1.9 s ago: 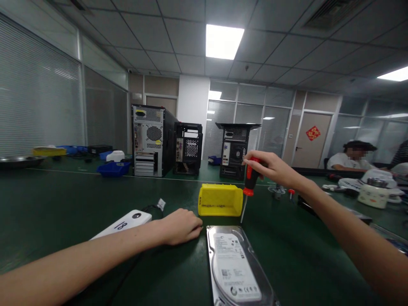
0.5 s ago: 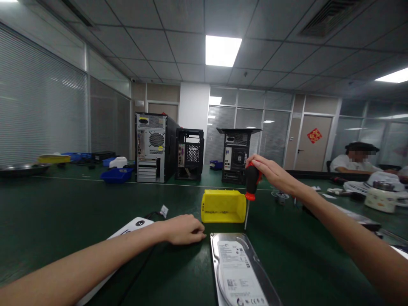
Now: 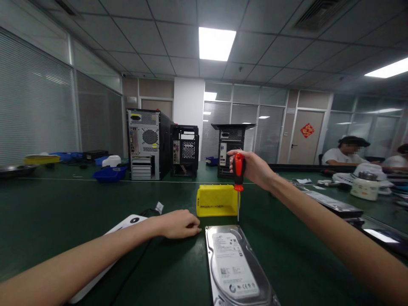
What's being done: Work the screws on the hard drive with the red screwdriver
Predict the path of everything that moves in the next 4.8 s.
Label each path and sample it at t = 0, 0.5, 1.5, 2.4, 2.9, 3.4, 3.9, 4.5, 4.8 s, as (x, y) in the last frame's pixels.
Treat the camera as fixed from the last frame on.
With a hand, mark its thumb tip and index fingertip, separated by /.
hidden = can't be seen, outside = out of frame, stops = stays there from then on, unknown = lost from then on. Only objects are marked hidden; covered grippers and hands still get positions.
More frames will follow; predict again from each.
red and black screwdriver: (238, 184) (245, 177) (276, 235) stops
right hand: (238, 155)/(231, 155) (240, 149)/(242, 151) (245, 212)/(248, 205) (223, 207)/(225, 211) (227, 207)/(226, 209) (223, 209)/(219, 207) (224, 209)/(219, 207) (224, 209)/(221, 207) (224, 208)/(222, 210)

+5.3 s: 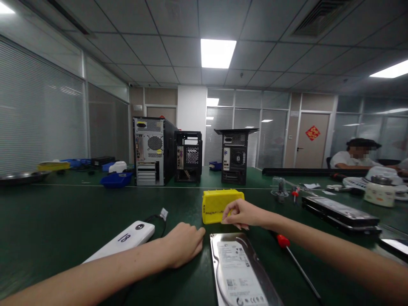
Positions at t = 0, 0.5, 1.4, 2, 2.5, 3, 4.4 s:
tiny metal screw: (222, 223) (210, 259) (212, 259) (213, 261) (212, 253) (211, 260) (212, 258)
right hand: (223, 223)/(223, 225) (212, 263)/(210, 260) (221, 262)/(212, 263) (223, 260)/(212, 262) (222, 257)/(210, 257) (221, 262)/(210, 262) (220, 260)/(211, 261)

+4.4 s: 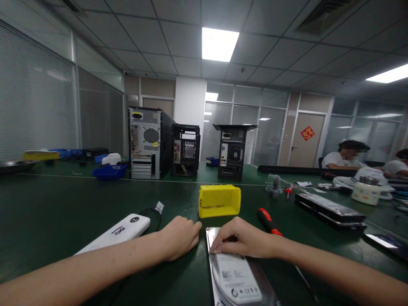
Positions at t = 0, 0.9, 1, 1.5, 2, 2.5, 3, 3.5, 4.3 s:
tiny metal screw: (210, 252) hidden hidden hidden hidden (192, 270) (205, 250) (209, 251) (209, 252)
left hand: (201, 235)/(197, 236) (200, 236)/(196, 235) (200, 236)/(197, 236) (201, 235)/(197, 236) (200, 243)/(195, 242) (199, 244)/(197, 240) (201, 236)/(196, 236) stops
right hand: (218, 254)/(209, 255) (220, 260)/(208, 258) (219, 261)/(206, 260) (219, 257)/(207, 254) (200, 269)/(192, 266) (200, 274)/(193, 271) (208, 253)/(200, 250) (217, 256)/(207, 253) (220, 259)/(208, 258)

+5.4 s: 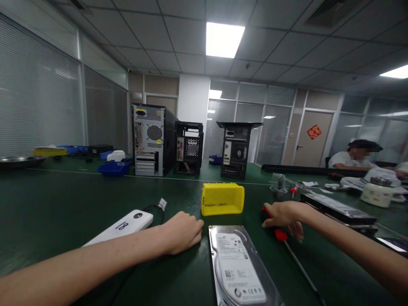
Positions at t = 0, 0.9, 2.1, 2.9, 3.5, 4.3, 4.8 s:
red and black screwdriver: (282, 238) (226, 195) (224, 196) (222, 198) (218, 199) (223, 198) (222, 198)
left hand: (203, 231)/(197, 233) (209, 245)/(194, 255) (210, 252)/(192, 255) stops
right hand: (265, 224)/(267, 215) (230, 176)/(226, 158) (229, 176)/(224, 155) (221, 181)/(216, 158) (225, 159)/(213, 157) (223, 161)/(222, 158) (225, 160)/(220, 159)

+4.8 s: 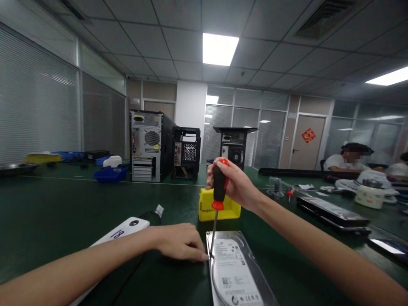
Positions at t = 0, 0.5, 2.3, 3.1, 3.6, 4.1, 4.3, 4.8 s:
left hand: (208, 261)/(190, 261) (206, 262)/(189, 265) (208, 203)/(209, 190) stops
right hand: (220, 167)/(216, 165) (224, 164)/(214, 164) (229, 162)/(216, 168) (224, 164)/(220, 172) (227, 162)/(215, 167) (228, 162)/(216, 166) (224, 164)/(212, 166) (219, 163)/(215, 174)

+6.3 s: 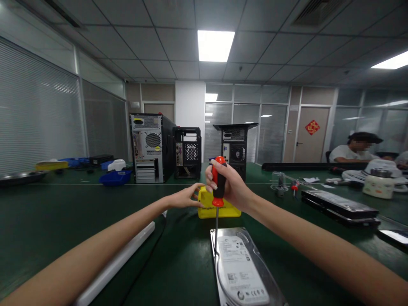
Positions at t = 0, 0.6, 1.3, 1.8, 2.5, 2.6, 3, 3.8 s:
red and black screwdriver: (218, 201) (216, 201) (211, 201) (218, 199) (276, 214) (275, 213) (267, 227) (267, 227)
right hand: (214, 163)/(214, 173) (213, 164)/(214, 167) (211, 169)/(211, 166) (212, 168)/(214, 165) (258, 192)/(259, 189) (258, 197)/(259, 190) (249, 207)/(250, 201) (227, 207)/(225, 209)

